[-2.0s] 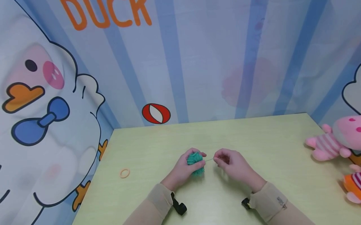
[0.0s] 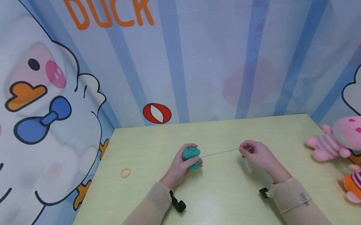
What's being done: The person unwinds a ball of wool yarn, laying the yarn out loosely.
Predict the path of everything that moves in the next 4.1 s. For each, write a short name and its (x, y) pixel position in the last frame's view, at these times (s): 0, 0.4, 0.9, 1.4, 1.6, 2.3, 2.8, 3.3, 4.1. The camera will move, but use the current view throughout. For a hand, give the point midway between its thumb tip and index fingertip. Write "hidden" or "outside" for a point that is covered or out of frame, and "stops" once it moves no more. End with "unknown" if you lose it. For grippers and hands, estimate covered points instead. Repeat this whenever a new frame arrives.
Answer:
right hand: (234, 147) (241, 146) (227, 150) (205, 156) (204, 160) (224, 147) (239, 143) (244, 151) (202, 163)

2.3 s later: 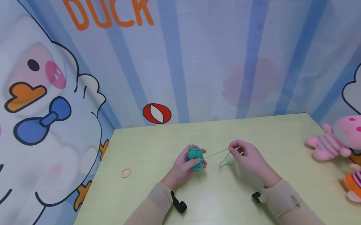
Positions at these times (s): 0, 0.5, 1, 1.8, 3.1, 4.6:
right hand: (225, 146) (240, 143) (244, 151) (203, 163) (238, 151) (207, 161)

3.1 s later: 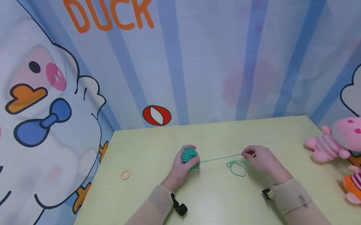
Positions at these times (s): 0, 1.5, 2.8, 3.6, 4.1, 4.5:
right hand: (237, 152) (207, 163) (248, 148) (207, 156) (210, 158) (226, 145)

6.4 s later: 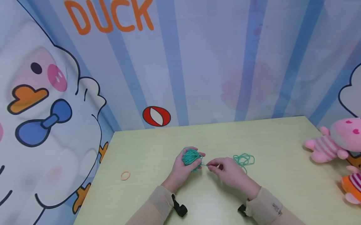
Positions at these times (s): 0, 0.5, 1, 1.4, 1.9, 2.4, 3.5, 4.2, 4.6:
right hand: (205, 162) (220, 151) (239, 144) (249, 148) (227, 148) (206, 164) (243, 146) (234, 146) (204, 161)

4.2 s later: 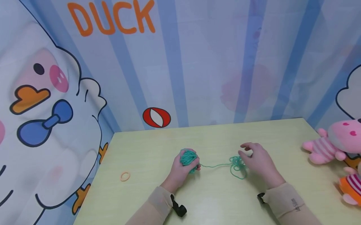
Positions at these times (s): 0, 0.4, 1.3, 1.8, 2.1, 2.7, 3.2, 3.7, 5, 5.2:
right hand: (233, 147) (204, 162) (227, 147) (241, 146) (248, 149) (232, 148) (203, 162) (213, 157) (244, 151) (225, 150)

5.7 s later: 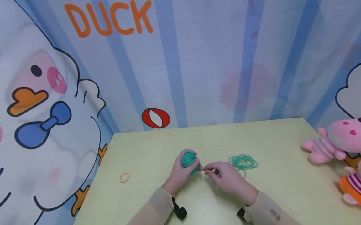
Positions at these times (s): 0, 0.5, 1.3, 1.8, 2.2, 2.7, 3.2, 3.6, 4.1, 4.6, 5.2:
right hand: (202, 166) (221, 151) (243, 150) (205, 159) (206, 163) (228, 149) (242, 150) (245, 152) (208, 158) (208, 163) (237, 149)

